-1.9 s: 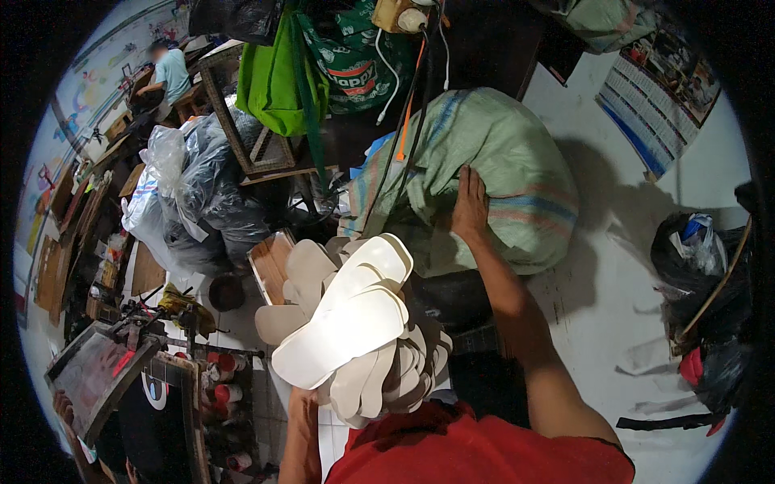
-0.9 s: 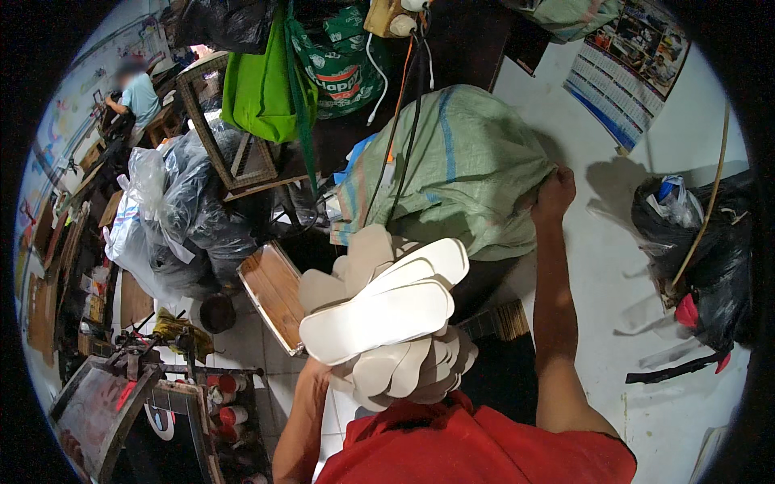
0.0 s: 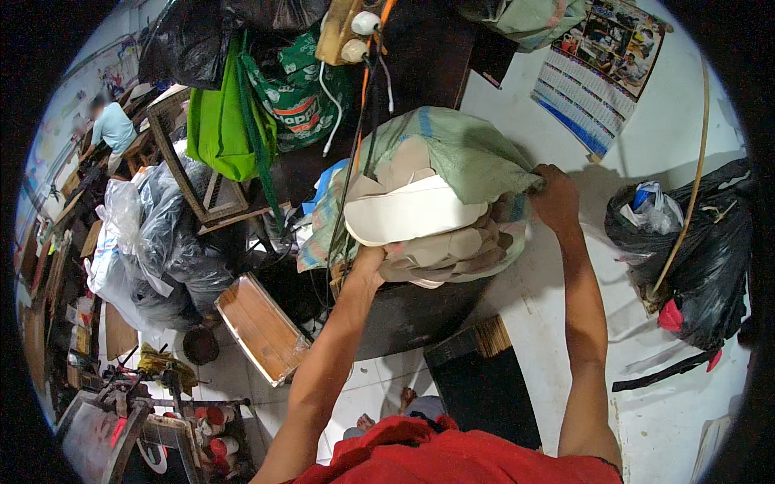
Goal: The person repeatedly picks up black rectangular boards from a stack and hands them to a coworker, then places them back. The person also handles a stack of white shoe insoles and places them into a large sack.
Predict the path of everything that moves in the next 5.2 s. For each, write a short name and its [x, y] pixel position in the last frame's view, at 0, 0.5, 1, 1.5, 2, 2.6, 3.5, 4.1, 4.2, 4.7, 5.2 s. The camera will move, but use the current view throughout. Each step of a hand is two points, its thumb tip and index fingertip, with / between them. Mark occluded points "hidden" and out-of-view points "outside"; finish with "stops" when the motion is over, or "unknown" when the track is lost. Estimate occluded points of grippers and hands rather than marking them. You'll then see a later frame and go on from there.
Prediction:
stack of white shoe insoles: [421, 218] [385, 213] [378, 195] [419, 188] [442, 203] [462, 189] hidden hidden hidden hidden hidden
large green woven sack: [442, 163] [448, 165] [459, 186] [427, 202] [435, 170] [451, 160] [466, 158] [459, 172] [458, 177] [465, 169] [457, 180]
left hand: [392, 230]/[395, 223] [356, 224]/[355, 216] [349, 206]/[354, 200] [404, 205]/[397, 199] [456, 203]/[441, 189] [460, 205]/[443, 179] [503, 123]/[495, 122] [484, 137]/[473, 96] [479, 143]/[473, 103] [474, 138]/[453, 97] [497, 147]/[492, 116]
right hand: [535, 184]/[539, 172] [491, 201]/[494, 188] [510, 225]/[505, 219] [501, 186]/[518, 158] [483, 132]/[484, 124] [449, 166]/[455, 140] [512, 139]/[531, 118] [489, 168]/[500, 162] [487, 171]/[495, 164] [507, 115]/[522, 96] [490, 131]/[495, 119]

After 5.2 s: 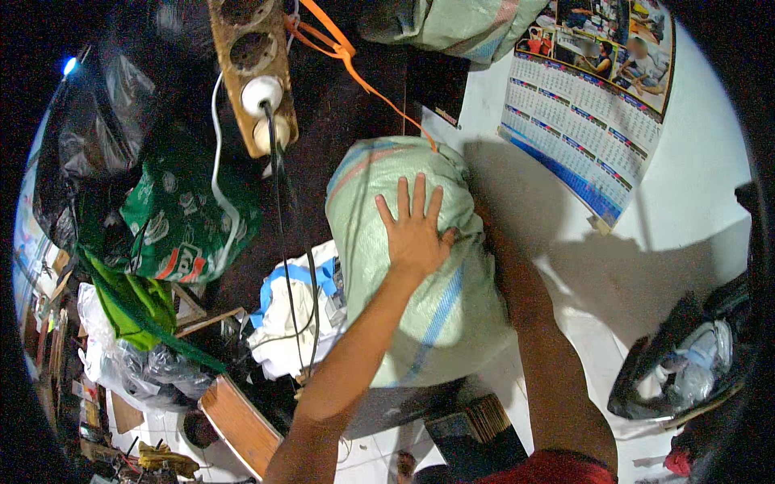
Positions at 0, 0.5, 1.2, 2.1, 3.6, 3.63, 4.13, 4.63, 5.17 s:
large green woven sack: [421, 260] [418, 265] [407, 283] stops
left hand: [455, 232]/[440, 187] [414, 246]/[383, 195] [370, 366]/[315, 324] [421, 460]/[402, 430] unknown
right hand: [451, 193]/[457, 173] [499, 304]/[532, 266] [441, 371]/[503, 331] [449, 424]/[490, 395] outside unknown

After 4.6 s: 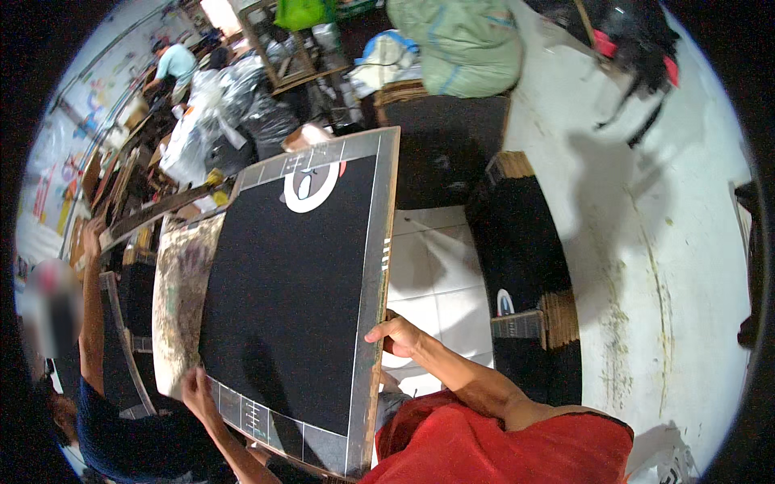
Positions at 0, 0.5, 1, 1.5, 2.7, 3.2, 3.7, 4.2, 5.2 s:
black rectangular printed board: [297, 296] [339, 193] [399, 228] [392, 274] [499, 252] [500, 249] [498, 251] [503, 246] [506, 248]
left hand: [196, 369]/[196, 370] [163, 141]/[162, 150] [324, 179]/[288, 185] [433, 290]/[429, 273] [382, 378]/[378, 382] [374, 378]/[373, 382] [368, 380]/[364, 384] [376, 349]/[374, 352] [331, 399]/[333, 406]
right hand: [367, 336]/[358, 321] [465, 336]/[450, 302] [427, 363]/[427, 350] [440, 300]/[446, 293] [516, 255]/[522, 253] [515, 249]/[520, 248] [516, 250]/[521, 249] [515, 242]/[523, 241] [432, 304]/[432, 303]

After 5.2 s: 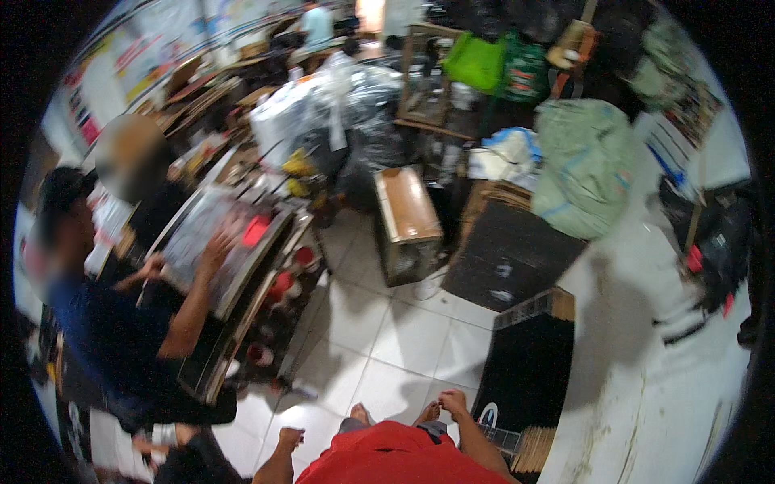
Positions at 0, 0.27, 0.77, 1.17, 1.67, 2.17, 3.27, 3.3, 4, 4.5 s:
black rectangular printed board: [218, 327] [218, 327] [215, 282] [207, 282] [267, 325] [417, 361] outside outside outside outside
left hand: [305, 429]/[303, 436] [294, 397]/[295, 399] [202, 391]/[207, 390] [194, 397]/[194, 402] [203, 420]/[201, 424] [288, 295]/[261, 271] outside outside outside outside
right hand: [441, 396]/[441, 396] [446, 432]/[448, 435] [434, 409]/[437, 410] [249, 304]/[249, 307] [328, 360]/[327, 348] [482, 459]/[480, 437] outside outside outside outside

